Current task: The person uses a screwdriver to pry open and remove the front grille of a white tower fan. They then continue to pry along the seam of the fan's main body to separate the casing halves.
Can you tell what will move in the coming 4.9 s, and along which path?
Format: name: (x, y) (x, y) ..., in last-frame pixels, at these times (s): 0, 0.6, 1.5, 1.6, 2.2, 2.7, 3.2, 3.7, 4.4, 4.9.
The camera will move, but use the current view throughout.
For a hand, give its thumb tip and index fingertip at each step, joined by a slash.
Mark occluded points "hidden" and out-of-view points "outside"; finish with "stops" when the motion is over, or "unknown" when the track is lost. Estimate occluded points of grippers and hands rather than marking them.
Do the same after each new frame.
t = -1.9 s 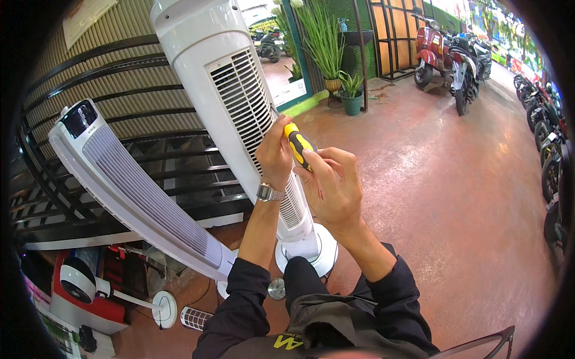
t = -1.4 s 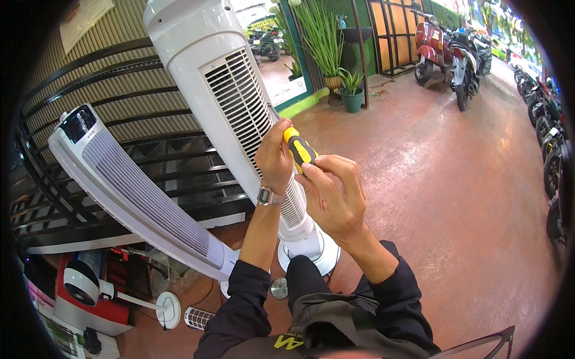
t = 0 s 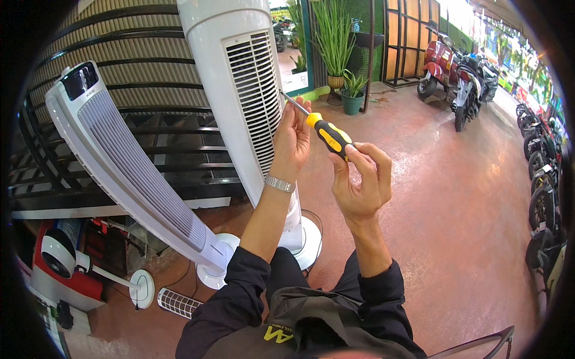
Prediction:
yellow and black screwdriver: (320, 125) (318, 124) (325, 126) (333, 128) (361, 133) (405, 151) (407, 198) (378, 217) (316, 213) (301, 206)
left hand: (285, 106)/(293, 99) (287, 105)/(294, 98) (282, 99)/(286, 95) (279, 96)/(284, 93) (281, 89)/(286, 87) (276, 201)/(281, 208) (236, 283)/(235, 284) (253, 280)/(250, 279) (247, 193)/(209, 168) (205, 151)/(217, 137)
right hand: (330, 154)/(347, 146) (328, 154)/(345, 145) (343, 153)/(359, 146) (351, 155)/(368, 148) (380, 162)/(401, 158) (440, 172)/(442, 167) (403, 213)/(393, 203) (384, 239)/(374, 227) (326, 225)/(320, 217) (311, 217)/(304, 211)

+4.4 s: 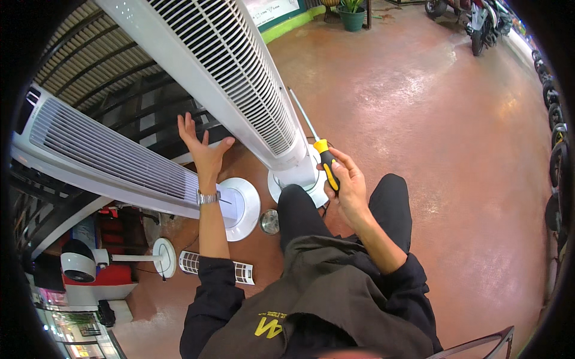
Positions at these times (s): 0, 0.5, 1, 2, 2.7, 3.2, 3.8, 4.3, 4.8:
yellow and black screwdriver: (321, 146) (298, 140) (297, 132) (334, 159) (358, 163) (349, 168) (324, 140) (297, 121) (304, 125)
left hand: (232, 135)/(183, 118) (170, 102)/(186, 81) (179, 75)/(192, 68) (188, 87)/(188, 79) (194, 87)/(189, 77) (189, 84)/(185, 77) (192, 82)/(204, 66) (208, 96)/(225, 85) (203, 101)/(218, 96)
right hand: (334, 161)/(327, 150) (312, 153)/(304, 146) (300, 140)/(303, 132) (349, 169)/(340, 161) (367, 174)/(364, 164) (359, 183)/(356, 166) (343, 150)/(334, 144) (304, 140)/(311, 126) (312, 142)/(317, 130)

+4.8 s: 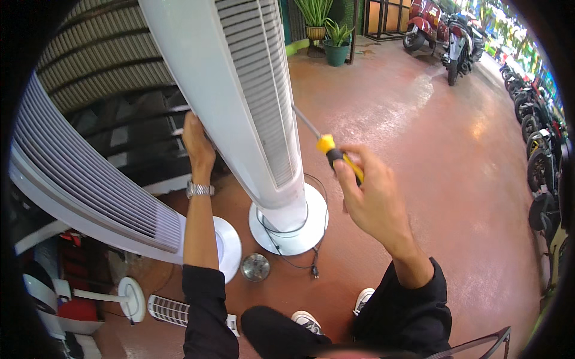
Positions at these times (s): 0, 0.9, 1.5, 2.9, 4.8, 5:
yellow and black screwdriver: (326, 144) (311, 144) (315, 146) (311, 142) (314, 146) (312, 154)
left hand: (191, 112)/(208, 110) (254, 130)/(191, 94) (253, 128)/(192, 91) (253, 128)/(192, 91) (294, 154)/(291, 154) (305, 136)/(320, 141)
right hand: (338, 165)/(340, 152) (317, 155)/(308, 153) (325, 149)/(311, 152) (317, 147)/(309, 149) (315, 172)/(317, 148) (312, 166)/(321, 139)

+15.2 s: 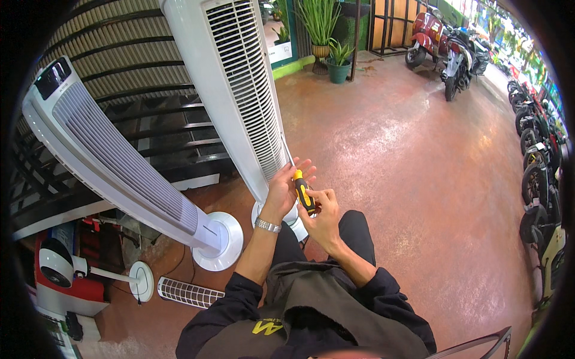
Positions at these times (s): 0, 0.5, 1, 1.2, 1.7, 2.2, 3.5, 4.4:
yellow and black screwdriver: (298, 175) (301, 182) (305, 186) (309, 189) (343, 212) (378, 219) (386, 232) (373, 213)
left hand: (292, 166)/(298, 159) (297, 173)/(301, 165) (291, 164)/(299, 160) (288, 159)/(296, 155) (290, 180)/(294, 176) (287, 227)/(284, 224) (310, 243)/(309, 243) (257, 258)/(252, 257)
right hand: (300, 207)/(308, 192) (304, 214)/(312, 200) (311, 215)/(319, 204) (317, 216)/(324, 207) (355, 236)/(359, 229) (387, 244)/(384, 234) (389, 258)/(387, 247) (380, 242)/(372, 225)

